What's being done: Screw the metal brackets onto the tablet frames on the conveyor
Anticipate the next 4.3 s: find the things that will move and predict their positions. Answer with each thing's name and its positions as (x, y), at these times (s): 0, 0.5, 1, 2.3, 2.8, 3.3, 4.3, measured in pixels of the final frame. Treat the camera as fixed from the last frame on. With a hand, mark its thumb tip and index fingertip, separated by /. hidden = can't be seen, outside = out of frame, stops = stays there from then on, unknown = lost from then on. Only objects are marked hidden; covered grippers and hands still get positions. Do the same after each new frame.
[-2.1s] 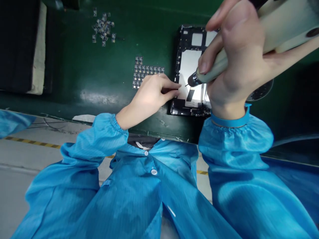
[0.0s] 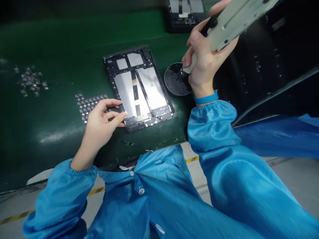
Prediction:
pale green electric screwdriver: (229, 27) (215, 45) hidden (135, 85) (204, 39) (226, 34) (245, 30)
black tablet frame with silver plate: (139, 88) (139, 88) (139, 88) (121, 96) (132, 97) (93, 52) outside
black tablet frame with silver plate: (185, 12) (185, 12) (185, 12) (185, 12) (185, 12) (185, 12) (138, 70)
left hand: (127, 115)/(121, 104) (129, 116)/(123, 102) (130, 112)/(128, 104) (129, 109)/(131, 105) (139, 116)/(136, 101) (123, 82)/(120, 63) (131, 108)/(127, 92)
right hand: (196, 34)/(206, 14) (193, 41)/(211, 23) unknown

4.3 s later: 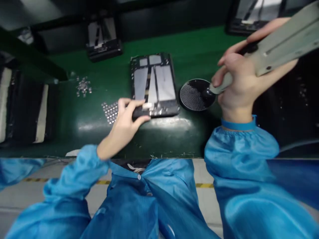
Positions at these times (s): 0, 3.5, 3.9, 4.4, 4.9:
pale green electric screwdriver: (272, 53) hidden (129, 99) (124, 102) (136, 95)
black tablet frame with silver plate: (155, 85) (145, 101) (146, 102) stops
left hand: (146, 113)/(145, 99) (146, 116)/(140, 108) (147, 117)/(140, 108) (147, 117)/(142, 116) (147, 117)/(141, 117)

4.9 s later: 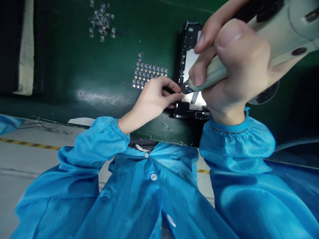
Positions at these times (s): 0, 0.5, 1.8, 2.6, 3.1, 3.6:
pale green electric screwdriver: (272, 39) (268, 38) (299, 3) outside outside hidden
black tablet frame with silver plate: (198, 72) (199, 71) (205, 78) (203, 72) (203, 72) (200, 72)
left hand: (183, 95)/(178, 93) (183, 94)/(177, 83) (181, 97)/(172, 88) (183, 96)/(178, 89) (182, 94)/(179, 89) (178, 93)/(181, 90)

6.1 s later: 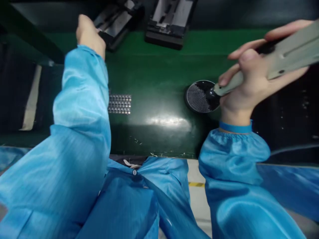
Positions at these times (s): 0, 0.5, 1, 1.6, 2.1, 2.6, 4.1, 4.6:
pale green electric screwdriver: (279, 58) (264, 64) (249, 69) (246, 69) (228, 78) (180, 85) (175, 85) (184, 88)
black tablet frame with silver plate: hidden (128, 31) (154, 91) (160, 96) stops
small metal bracket: (111, 90) (111, 90) (111, 90) (111, 90) (111, 90) (111, 91) (113, 88) (144, 111)
right hand: (247, 50)/(264, 43) (236, 52)/(245, 47) (221, 57)/(231, 50) (219, 57)/(223, 53) (213, 64)/(227, 51) (157, 69)/(171, 49) (155, 79)/(158, 62) (166, 67)/(172, 59)

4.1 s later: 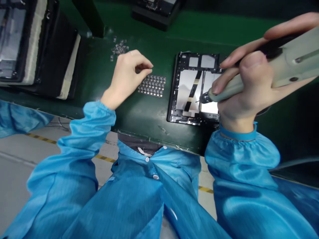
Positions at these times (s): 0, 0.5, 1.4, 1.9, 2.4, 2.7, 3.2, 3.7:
pale green electric screwdriver: (282, 68) (257, 77) (208, 72) (217, 69) (210, 68) (218, 70) (215, 75) (222, 72)
black tablet frame with silver plate: (195, 88) (195, 88) (190, 84) stops
small metal bracket: (152, 68) (179, 99) hidden hidden hidden hidden hidden hidden
left hand: (160, 73)/(155, 69) (175, 102)/(181, 100) (179, 104)/(178, 93) (179, 105)/(177, 95) (177, 105)/(174, 98) (179, 104)/(176, 98) (177, 104)/(177, 102) (178, 104)/(176, 103)
right hand: (253, 57)/(263, 36) (254, 47)/(248, 40) (184, 66)/(201, 58) (200, 42)/(187, 53) (175, 67)/(184, 58) (193, 60)/(184, 71) (191, 62)/(185, 73) (202, 43)/(180, 61)

